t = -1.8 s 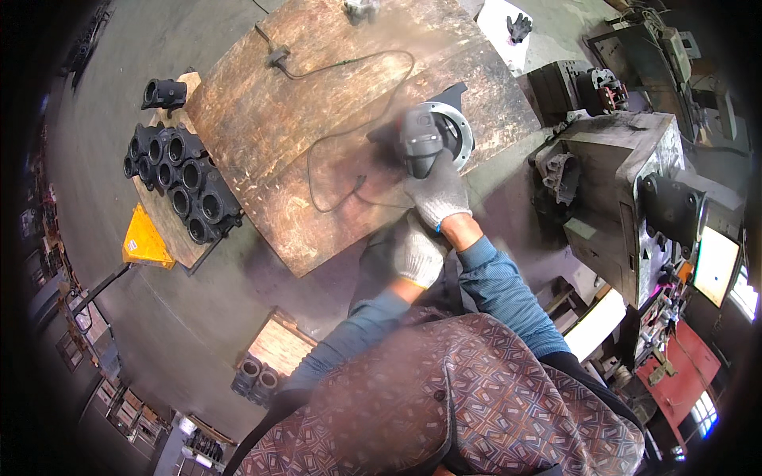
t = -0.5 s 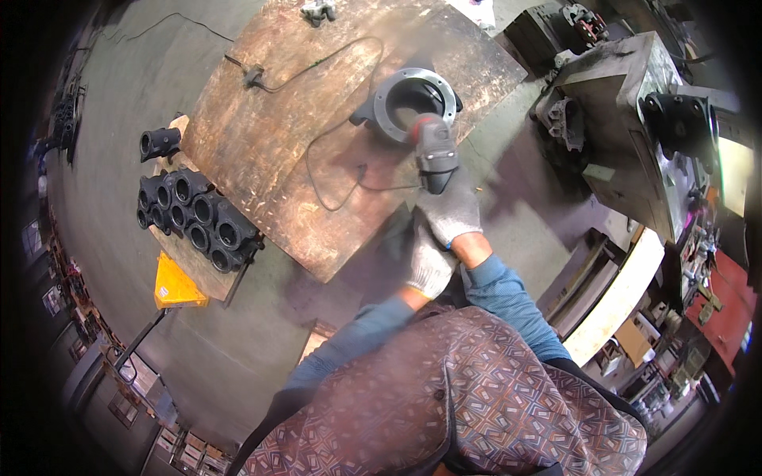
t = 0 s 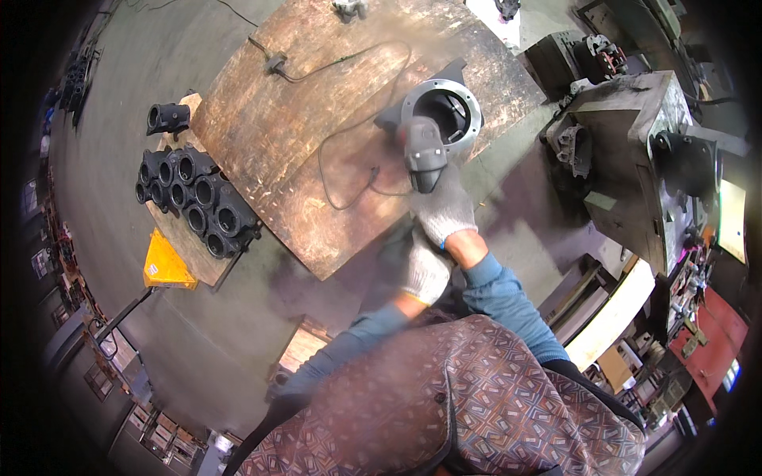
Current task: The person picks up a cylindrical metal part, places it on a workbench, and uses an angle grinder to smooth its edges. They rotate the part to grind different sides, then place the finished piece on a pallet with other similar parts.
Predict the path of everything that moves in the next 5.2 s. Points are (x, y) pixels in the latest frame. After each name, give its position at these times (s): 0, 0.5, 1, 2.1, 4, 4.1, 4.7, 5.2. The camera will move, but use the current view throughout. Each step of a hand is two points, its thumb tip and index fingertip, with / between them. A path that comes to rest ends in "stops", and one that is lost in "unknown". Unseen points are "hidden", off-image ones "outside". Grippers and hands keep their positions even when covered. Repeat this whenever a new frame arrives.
angle grinder with red wheel: (426, 164) (424, 152) (422, 138) (478, 141) (420, 187) (426, 185) (420, 160) (411, 147)
left hand: (453, 245)/(438, 222) (453, 236)/(444, 215) (451, 226)/(438, 207) (470, 233)/(455, 207) (432, 261)/(429, 242) (437, 264)/(431, 242) (430, 248)/(428, 232) (430, 238)/(419, 218)
right hand: (419, 190)/(443, 171) (416, 182)/(441, 158) (411, 163)/(438, 149) (465, 165)/(487, 144) (414, 210)/(438, 189) (420, 211)/(445, 191) (415, 187)/(442, 171) (384, 179)/(416, 156)

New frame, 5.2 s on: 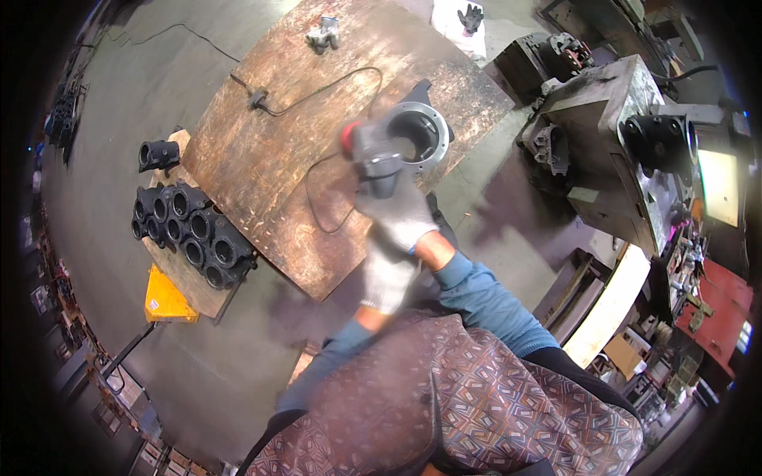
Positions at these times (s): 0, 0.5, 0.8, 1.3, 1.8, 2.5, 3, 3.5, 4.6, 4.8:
angle grinder with red wheel: (380, 168) (296, 228) (277, 218) (282, 225) stops
dark cylindrical flanged metal casting: (414, 133) (414, 133) (414, 133) (414, 133) (421, 135) (379, 100) (392, 111) (415, 144) (420, 148) (422, 152)
left hand: (410, 247)/(397, 231) (320, 265)/(321, 257) (305, 237)/(298, 238) (306, 231)/(308, 237) (311, 238)/(306, 247) (367, 173)/(381, 169) (350, 156)/(363, 148) (357, 150)/(372, 160) (372, 187)/(375, 184) (374, 187)/(381, 187)
right hand: (361, 199)/(388, 175) (294, 241)/(299, 228) (382, 202)/(388, 182) (447, 177)/(453, 162) (420, 185)/(427, 164) (351, 104)/(366, 102) (395, 57)/(391, 67) (438, 94)/(430, 112) (477, 142)/(471, 126) (474, 134)/(471, 129)

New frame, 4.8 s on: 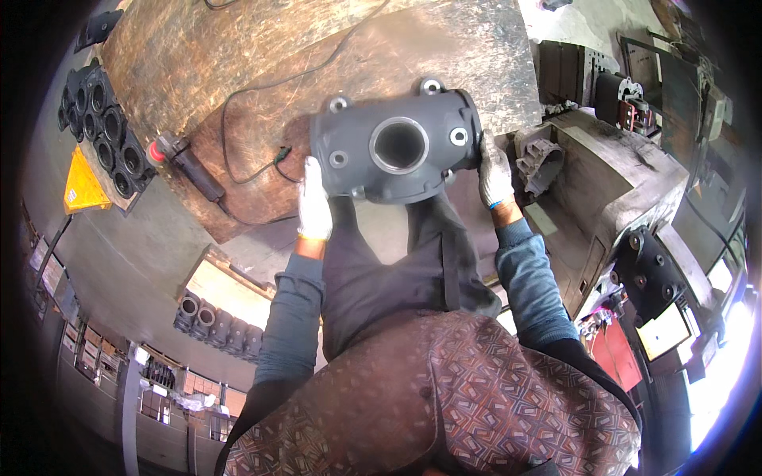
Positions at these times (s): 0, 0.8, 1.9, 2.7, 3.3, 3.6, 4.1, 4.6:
angle grinder with red wheel: (190, 168) (190, 168) (190, 168) (189, 157) (203, 200) (369, 256) (449, 188) (411, 132)
dark cylindrical flanged metal casting: (396, 143) (389, 144) (378, 98) stops
left hand: (309, 161)/(322, 153) (275, 117)/(314, 120) (273, 85)/(308, 90) (222, 165)/(201, 178) (241, 255)/(231, 233) (364, 311)/(338, 256) (441, 266)/(395, 209) (475, 211)/(440, 181)
right hand: (479, 144)/(478, 130) (468, 114)/(476, 79) (458, 53)/(446, 65) (439, 186)/(427, 187) (253, 267)/(270, 210) (356, 266)/(354, 231) (436, 187)/(425, 187) (389, 171)/(403, 150)

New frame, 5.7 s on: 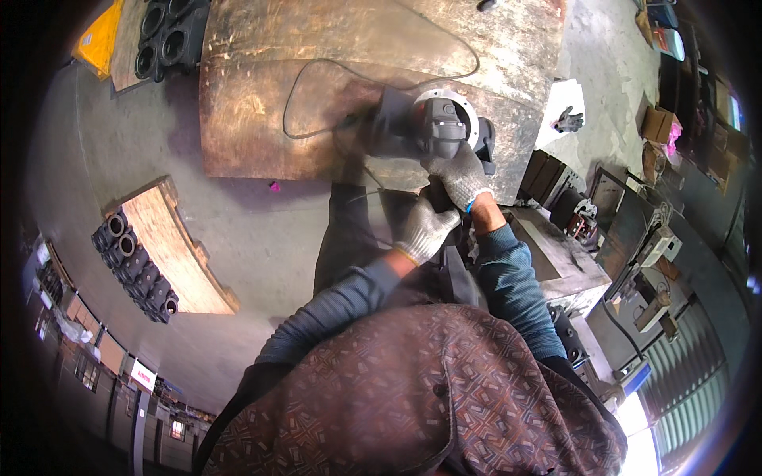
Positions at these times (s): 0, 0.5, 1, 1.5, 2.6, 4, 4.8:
angle grinder with red wheel: (444, 140) (452, 118) (481, 128) (441, 133) (478, 148) (447, 168) (422, 160)
left hand: (458, 210)/(444, 189) (449, 189)/(442, 169) (464, 188)/(456, 175) (437, 201)/(428, 181) (427, 201)/(425, 187) (420, 229)/(417, 199) (393, 224)/(374, 181)
right hand: (427, 157)/(441, 149) (431, 135)/(445, 134) (457, 133)/(462, 133) (420, 146)/(436, 147) (440, 151)/(459, 153) (419, 174)/(439, 177) (379, 164)/(397, 153)

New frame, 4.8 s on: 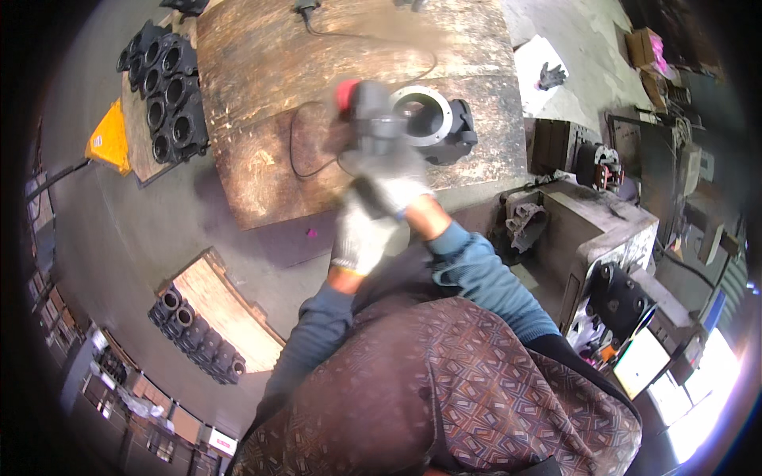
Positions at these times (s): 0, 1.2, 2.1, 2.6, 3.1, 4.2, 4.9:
angle grinder with red wheel: (377, 138) (255, 163) (257, 173) (247, 172) (264, 177) (460, 276) (478, 252)
dark cylindrical flanged metal casting: (420, 124) (410, 128) (433, 158) (465, 135) (466, 121) stops
left hand: (393, 213)/(366, 181) (281, 177)/(268, 183) (379, 171)/(375, 156) (268, 175)/(253, 188) (285, 206)/(273, 197) (418, 286)/(415, 257) (431, 277)/(434, 234)
right hand: (352, 158)/(372, 148) (389, 95)/(401, 109) (474, 127)/(460, 125) (519, 102)/(494, 106) (428, 227)/(433, 216) (446, 252)/(439, 245) (461, 236)/(456, 228)

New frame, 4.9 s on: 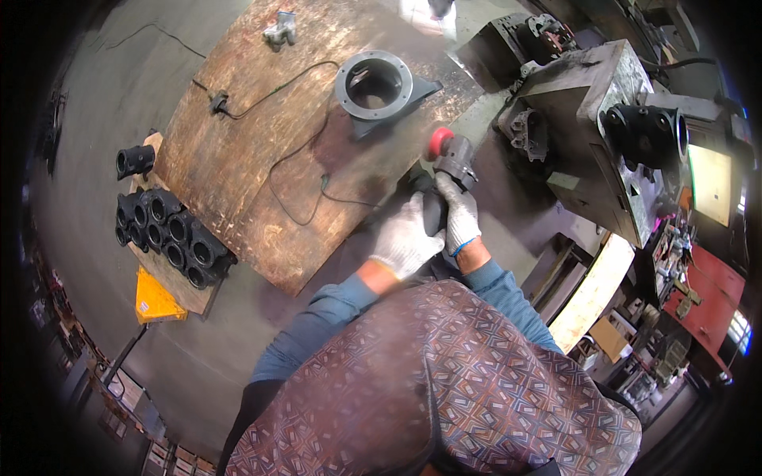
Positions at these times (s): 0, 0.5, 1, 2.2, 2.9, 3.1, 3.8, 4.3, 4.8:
angle grinder with red wheel: (448, 178) (432, 143) (418, 124) (356, 81) (349, 96) (345, 112) (393, 133) (417, 119) (412, 112)
left hand: (443, 230)/(421, 193) (434, 220)/(406, 180) (443, 206)/(421, 184) (411, 151)/(388, 132) (410, 158)/(394, 145) (410, 166)/(387, 156) (431, 204)/(419, 192) (452, 195)/(424, 172) (445, 191)/(426, 176)
right hand: (439, 178)/(435, 175) (405, 168)/(413, 155) (399, 147)/(421, 137) (354, 111)/(379, 97) (347, 129)/(376, 109) (347, 142)/(370, 115) (382, 158)/(400, 144) (400, 140)/(413, 132) (395, 142)/(417, 128)

